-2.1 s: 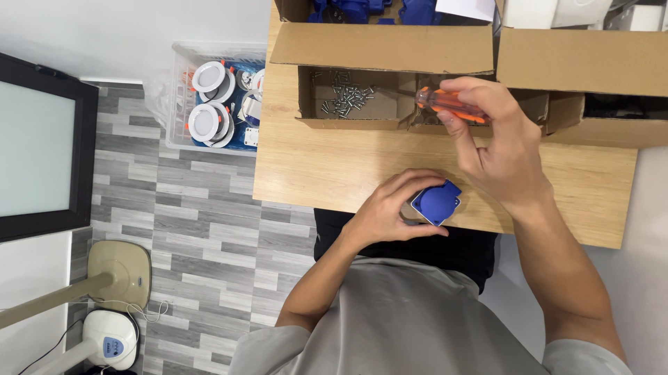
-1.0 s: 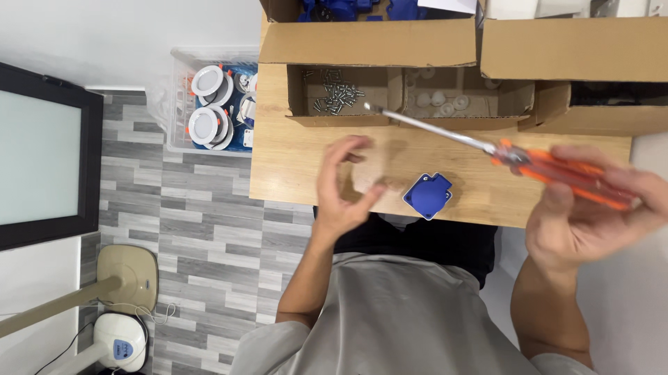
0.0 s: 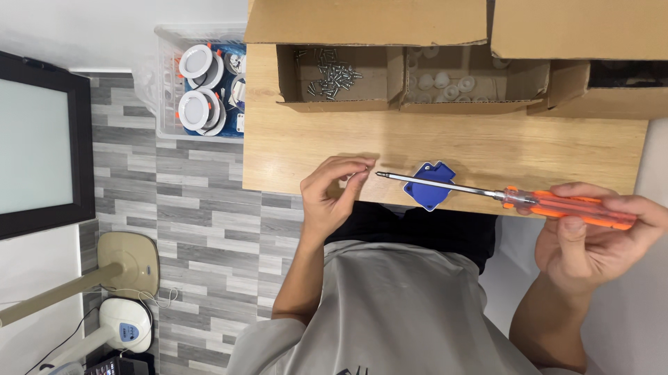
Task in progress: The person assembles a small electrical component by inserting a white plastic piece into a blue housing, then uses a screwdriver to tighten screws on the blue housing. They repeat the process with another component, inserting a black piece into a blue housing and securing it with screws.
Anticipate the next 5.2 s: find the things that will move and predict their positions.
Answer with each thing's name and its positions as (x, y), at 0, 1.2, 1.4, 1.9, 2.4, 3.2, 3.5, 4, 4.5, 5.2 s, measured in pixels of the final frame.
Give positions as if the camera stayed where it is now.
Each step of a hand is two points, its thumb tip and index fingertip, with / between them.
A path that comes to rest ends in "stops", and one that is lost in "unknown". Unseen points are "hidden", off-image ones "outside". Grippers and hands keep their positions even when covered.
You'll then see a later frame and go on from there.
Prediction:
orange-handled screwdriver: (509, 197) (505, 194) (508, 196) (638, 252) (608, 237) (558, 203) (539, 208) (535, 218) (542, 217) (535, 218)
small metal screw: (368, 171) (371, 181) (372, 186) (446, 239) (457, 216) (463, 192) (465, 192) (464, 192) (465, 190) (469, 188)
left hand: (365, 170)/(366, 171) (372, 184)/(369, 182) (376, 190)/(371, 186) (418, 197)/(431, 162) (448, 204)/(450, 164) stops
right hand: (573, 215)/(615, 206) (564, 205)/(597, 193) (569, 206)/(601, 195) outside outside (635, 234)/(596, 180) (566, 224)/(557, 187) (587, 265)/(495, 242) (573, 249)/(508, 207) (568, 257)/(594, 251)

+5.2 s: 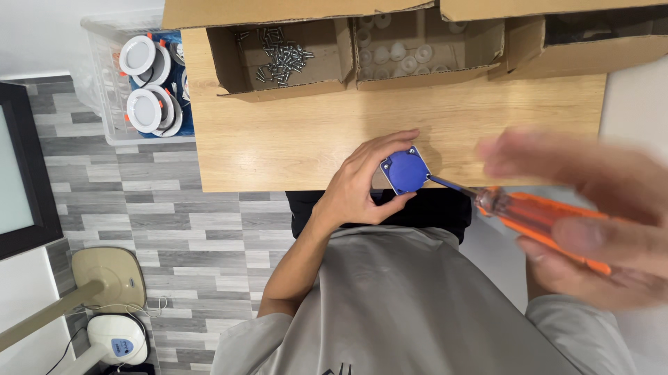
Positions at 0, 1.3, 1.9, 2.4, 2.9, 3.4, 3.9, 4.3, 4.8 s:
orange-handled screwdriver: (497, 202) (505, 217) (502, 197) (506, 213) (496, 195) (492, 195) (486, 201) (492, 204) (489, 207)
right hand: (534, 237)/(556, 237) (551, 252)/(480, 218) (458, 201)/(535, 191) (534, 248)/(547, 240) (469, 200)/(525, 188) (505, 230)/(510, 216) (509, 211)/(500, 208) (460, 251)/(508, 211) (525, 243)/(484, 222)

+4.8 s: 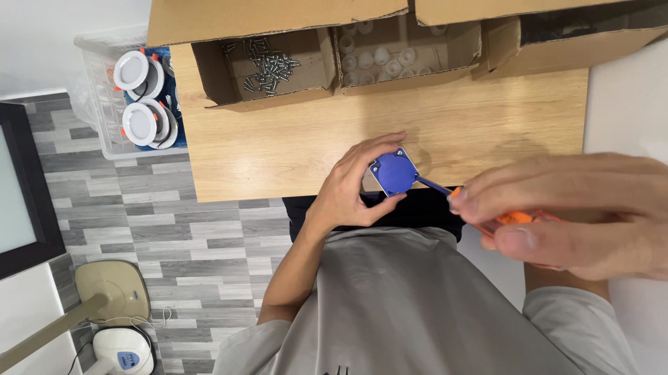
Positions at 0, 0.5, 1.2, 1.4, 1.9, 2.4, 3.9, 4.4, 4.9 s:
orange-handled screwdriver: (470, 205) (465, 201) (458, 208) (458, 190) (466, 180) (428, 97) (432, 87) (488, 163) (488, 163)
blue and white socket housing: (394, 173) (394, 172) (393, 173) (394, 173) (388, 173) (388, 175) (380, 169) stops
small metal screw: (416, 177) (419, 179) (416, 178) (417, 178) (406, 175) (412, 172) (407, 165) hidden hidden
small metal screw: hidden hidden hidden hidden hidden hidden (264, 74) (329, 159) (326, 164)
left hand: (406, 194)/(399, 148) (406, 193)/(398, 149) (406, 194)/(396, 148) (409, 201)/(395, 149) (410, 204)/(387, 149) (407, 205)/(386, 151) (389, 202)/(357, 141) (324, 170)/(311, 142) (318, 164)/(328, 160)
right hand: (505, 240)/(466, 221) (521, 222)/(481, 228) (496, 226)/(467, 202) (464, 205)/(501, 153) (469, 200)/(549, 149) (484, 113)/(496, 69) (495, 106)/(554, 87) (567, 176)/(607, 149) (566, 176)/(602, 152)

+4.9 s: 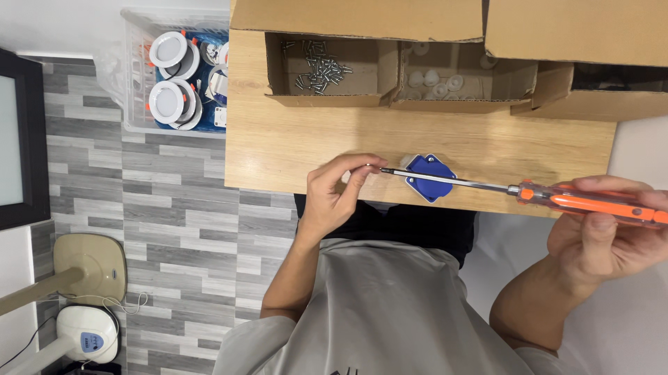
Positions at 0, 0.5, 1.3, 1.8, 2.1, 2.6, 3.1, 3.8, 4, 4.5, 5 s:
orange-handled screwdriver: (528, 192) (523, 191) (575, 210) (574, 226) (565, 218) (543, 202) (530, 200) (519, 215) (520, 202) (519, 211) (510, 222)
blue and white socket housing: (430, 178) (430, 178) (430, 178) (427, 180) (424, 180) (419, 184) stops
small metal screw: hidden hidden hidden (451, 179) (447, 170) (437, 169) hidden hidden hidden hidden hidden
small metal screw: (374, 167) (371, 170) (404, 196) (434, 206) (437, 200) (442, 193) stops
left hand: (369, 165)/(379, 163) (367, 172)/(368, 170) (395, 204)/(405, 181) (408, 195)/(439, 153) (419, 196)/(434, 159) (427, 203)/(438, 164) (428, 211)/(438, 170) stops
right hand: (605, 214)/(644, 195) (597, 211)/(636, 194) outside/(641, 191) (667, 243)/(642, 209) (665, 242)/(631, 197) (612, 227)/(585, 173) (513, 185)/(625, 169) (594, 222)/(526, 208) (520, 216)/(553, 185) (495, 228)/(585, 192) (580, 244)/(510, 225)

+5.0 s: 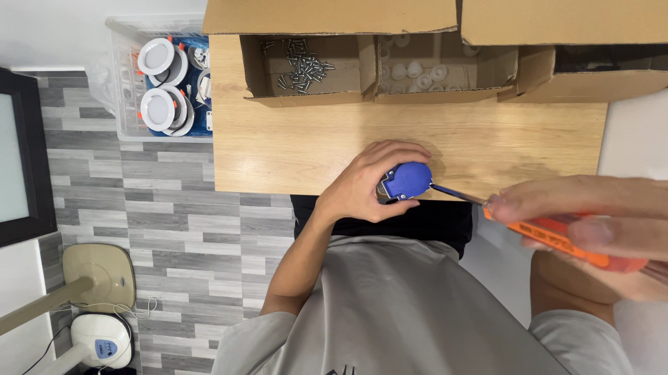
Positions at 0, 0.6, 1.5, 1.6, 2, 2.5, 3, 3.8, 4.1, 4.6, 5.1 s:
right hand: (572, 231)/(502, 214) (521, 216)/(565, 241) (504, 243)/(542, 204) (495, 221)/(556, 195) (480, 223)/(568, 203) (570, 239)/(507, 217) (512, 230)/(546, 222) (529, 243)/(513, 209) (474, 212)/(525, 193) (537, 260)/(482, 212) (513, 258)/(511, 203)

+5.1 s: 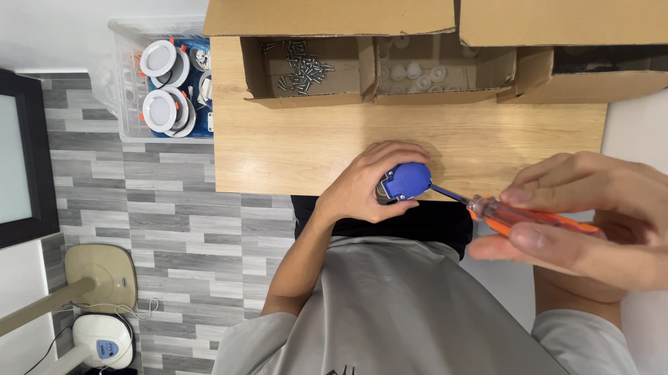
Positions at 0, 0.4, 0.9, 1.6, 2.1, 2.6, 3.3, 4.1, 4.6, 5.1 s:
orange-handled screwdriver: (488, 211) (489, 223) (489, 210) (486, 215) (488, 206) (489, 200) (559, 141) (463, 138) (435, 142) (425, 136)
blue and white socket housing: (405, 181) (405, 182) (406, 181) (404, 181) (404, 181) (405, 182) (404, 179) (398, 169) (410, 171) (412, 168)
left hand: (420, 204)/(426, 162) (419, 204)/(426, 162) (419, 204)/(426, 162) (419, 204)/(425, 162) (419, 205)/(425, 163) (420, 205)/(425, 162) (419, 204)/(421, 150) (400, 191)/(397, 134) (411, 195)/(401, 152) (409, 188)/(401, 141)
right hand: (512, 258)/(509, 203) (541, 268)/(487, 236) (497, 249)/(519, 221) (525, 243)/(496, 213) (549, 229)/(512, 212) (487, 220)/(546, 211) (651, 143)/(615, 139) (488, 141)/(515, 127) (458, 149)/(470, 141) (462, 158)/(468, 140)

